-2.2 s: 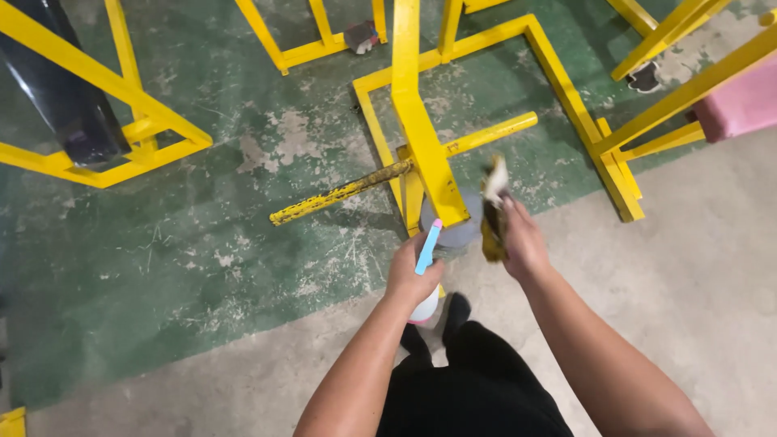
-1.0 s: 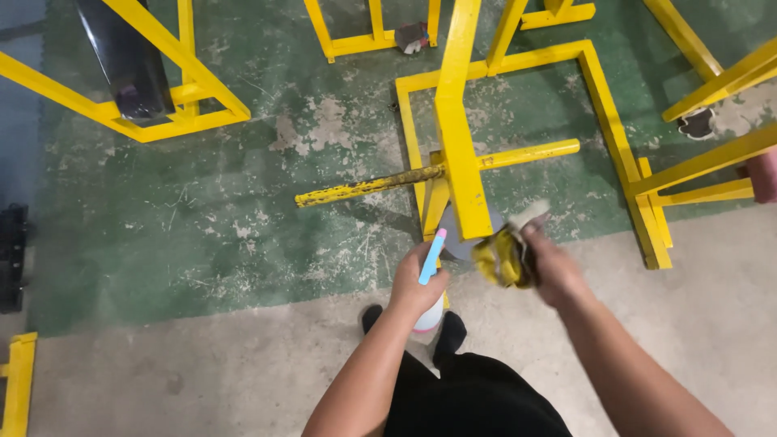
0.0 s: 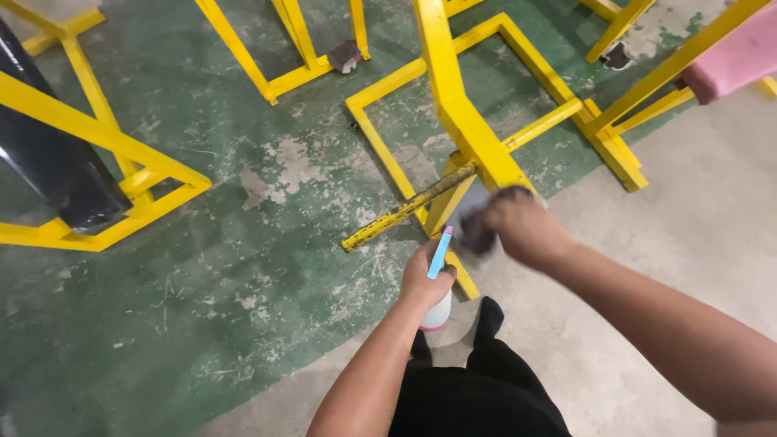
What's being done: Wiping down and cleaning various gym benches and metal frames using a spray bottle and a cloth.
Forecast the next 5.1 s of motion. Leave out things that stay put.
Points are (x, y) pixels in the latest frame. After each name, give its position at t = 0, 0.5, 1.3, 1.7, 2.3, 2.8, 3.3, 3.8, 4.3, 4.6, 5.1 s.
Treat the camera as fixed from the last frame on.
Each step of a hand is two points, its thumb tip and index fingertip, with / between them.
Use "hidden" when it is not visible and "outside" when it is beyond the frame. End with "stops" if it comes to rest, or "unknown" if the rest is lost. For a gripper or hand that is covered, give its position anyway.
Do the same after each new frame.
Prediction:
white spray bottle with blue and pink trigger: (438, 282) (373, 307) (434, 277) (455, 275) (547, 285) (679, 232) (720, 166) (757, 53) (762, 30) outside outside
brown, white and yellow cleaning cloth: (488, 221) (365, 234) (467, 245) (489, 202) (599, 217) (705, 217) (764, 149) outside outside outside outside
left hand: (451, 265)/(449, 244) (383, 289)/(379, 271) (445, 264)/(446, 244) (468, 263)/(470, 244) (562, 275)/(566, 253) (693, 221)/(699, 200) (737, 157)/(741, 137) (772, 43)/(775, 27) (776, 20)/(776, 4) outside outside
right hand: (502, 232)/(487, 236) (374, 253)/(350, 236) (480, 240)/(463, 232) (527, 199)/(511, 182) (628, 221)/(609, 211) (736, 207)/(711, 209) outside/(770, 132) outside outside outside outside

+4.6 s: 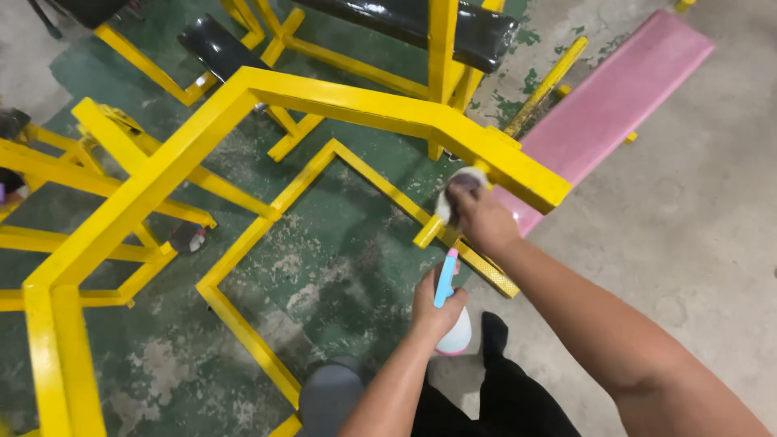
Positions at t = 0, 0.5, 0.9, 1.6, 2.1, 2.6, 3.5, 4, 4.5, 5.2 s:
white spray bottle with blue and pink trigger: (450, 305) (490, 284) (488, 280) (493, 269) (508, 270) (519, 267) (526, 310) (566, 357) (599, 302) (566, 258)
brown, white and yellow cleaning cloth: (460, 194) (484, 203) (482, 208) (484, 207) (523, 235) (524, 174) (571, 252) (590, 286) (610, 226) (503, 205)
left hand: (458, 293)/(455, 270) (493, 268)/(485, 248) (490, 262)/(480, 242) (498, 249)/(487, 232) (515, 255)/(502, 234) (524, 250)/(512, 230) (529, 293)/(518, 273) (565, 340)/(549, 318) (590, 275)/(571, 266) (558, 253)/(525, 246)
right hand: (465, 213)/(453, 189) (483, 224)/(486, 189) (494, 229)/(478, 191) (494, 226)/(480, 191) (529, 252)/(510, 216) (544, 207)/(529, 175) (578, 247)/(569, 220) (605, 267)/(583, 271) (618, 207)/(599, 212) (514, 226)/(493, 212)

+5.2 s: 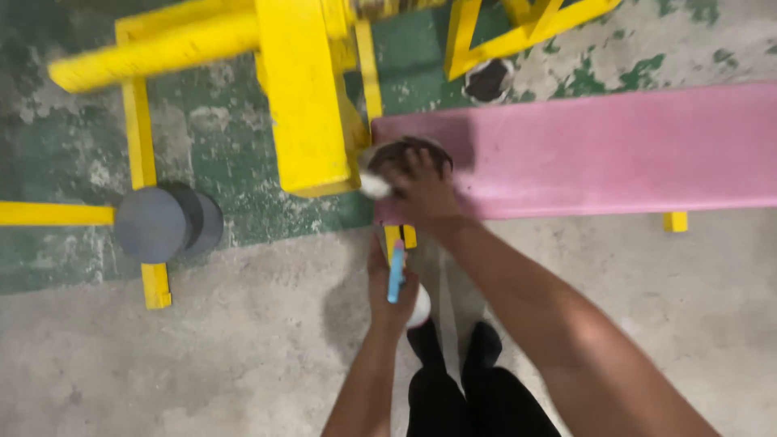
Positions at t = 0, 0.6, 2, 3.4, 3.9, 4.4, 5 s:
white spray bottle with blue and pink trigger: (404, 285) (396, 258) (471, 273) (668, 199) (656, 214) (595, 217) (635, 237)
brown, white and yellow cleaning cloth: (403, 166) (531, 207) (489, 213) (693, 102) outside (604, 181) (664, 200)
left hand: (405, 273)/(374, 233) (403, 237)/(380, 200) (478, 257)/(470, 217) (671, 189)/(658, 143) (669, 206)/(643, 159) (604, 213)/(585, 163) (649, 230)/(644, 180)
right hand: (391, 201)/(384, 163) (525, 253)/(504, 227) (487, 252)/(476, 224) (660, 139)/(663, 95) outside (591, 221)/(588, 194) (658, 220)/(666, 197)

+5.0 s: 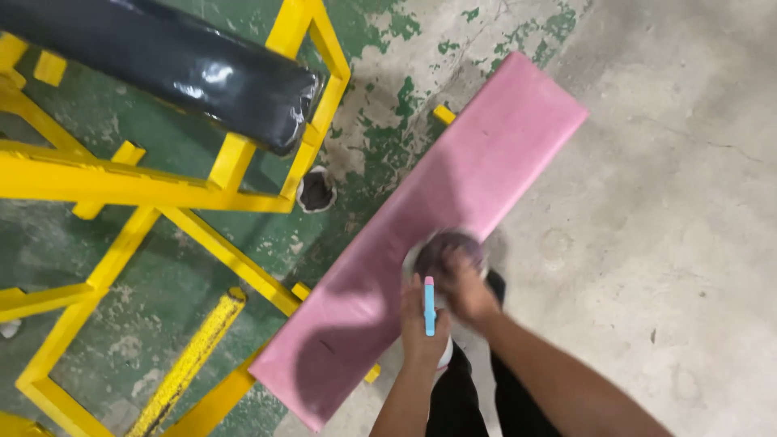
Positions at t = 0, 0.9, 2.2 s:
white spray bottle with blue and pink trigger: (435, 324) (499, 210) (513, 196)
brown, white and yellow cleaning cloth: (444, 261) (457, 158) (571, 113)
left hand: (439, 310)/(412, 277) (497, 195)/(484, 177) (514, 180)/(506, 165)
right hand: (452, 277)/(444, 258) (472, 182)/(450, 172) (559, 141)/(557, 114)

